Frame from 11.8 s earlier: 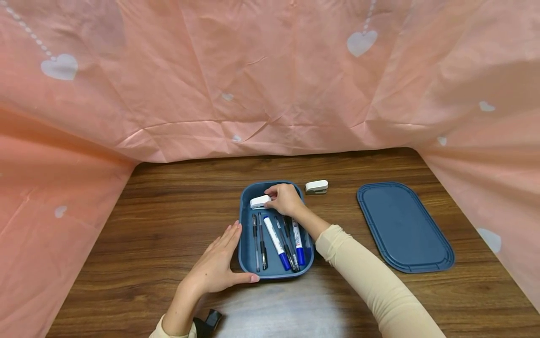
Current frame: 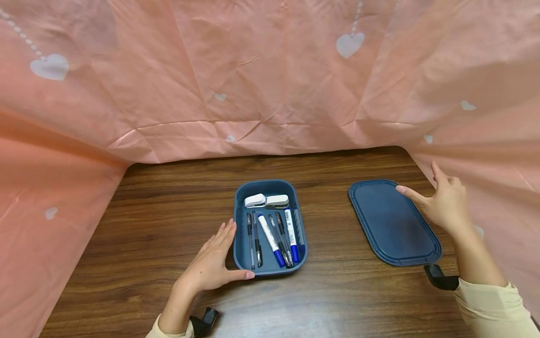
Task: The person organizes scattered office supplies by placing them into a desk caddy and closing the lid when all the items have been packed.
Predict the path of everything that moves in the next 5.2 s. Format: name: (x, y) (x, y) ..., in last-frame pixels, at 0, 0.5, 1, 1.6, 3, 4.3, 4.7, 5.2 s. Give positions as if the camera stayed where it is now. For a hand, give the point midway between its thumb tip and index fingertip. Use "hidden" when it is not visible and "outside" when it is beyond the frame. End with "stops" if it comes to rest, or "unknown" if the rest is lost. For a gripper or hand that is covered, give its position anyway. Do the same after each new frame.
blue plastic lid: (393, 222) (393, 222) (393, 222) (392, 221) (383, 213) (342, 198) (337, 200) (344, 198)

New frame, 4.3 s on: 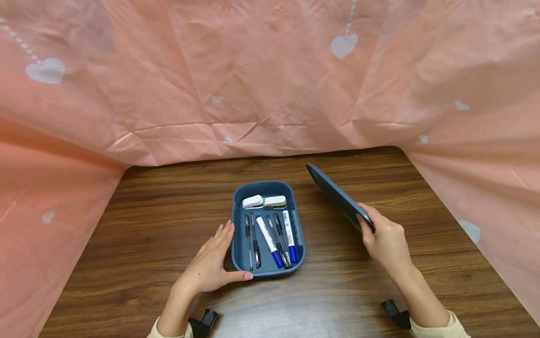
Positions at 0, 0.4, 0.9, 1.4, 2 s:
blue plastic lid: (339, 197) (334, 200) (341, 198) (333, 199) (315, 199)
right hand: (364, 212) (355, 214) (353, 216) (339, 219) (320, 219)

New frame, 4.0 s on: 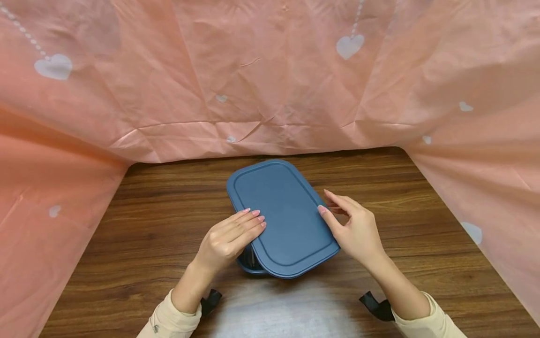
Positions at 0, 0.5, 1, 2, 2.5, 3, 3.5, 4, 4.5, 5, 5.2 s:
blue plastic lid: (283, 216) (277, 211) (279, 209) (269, 211) (270, 218) (269, 224) stops
left hand: (266, 226) (252, 212) (245, 216) (241, 213) (246, 216) (245, 219) (245, 220) (244, 222) (245, 222) (252, 230) (254, 236)
right hand: (328, 199) (321, 206) (322, 205) (310, 216) (308, 223) (304, 231) (302, 234) (296, 242) (297, 239) (296, 224) (297, 219)

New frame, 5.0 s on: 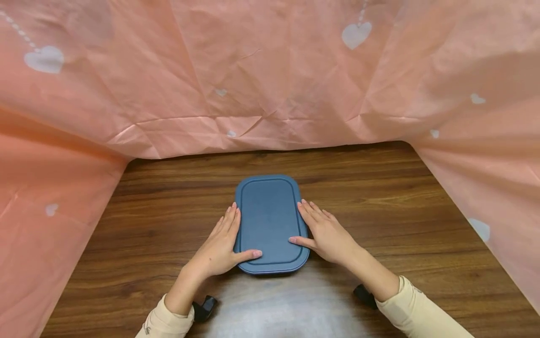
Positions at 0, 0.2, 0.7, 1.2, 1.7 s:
left hand: (254, 230) (256, 235) (256, 236) (250, 240) (252, 240)
right hand: (299, 223) (300, 218) (298, 228) (300, 235) (300, 233)

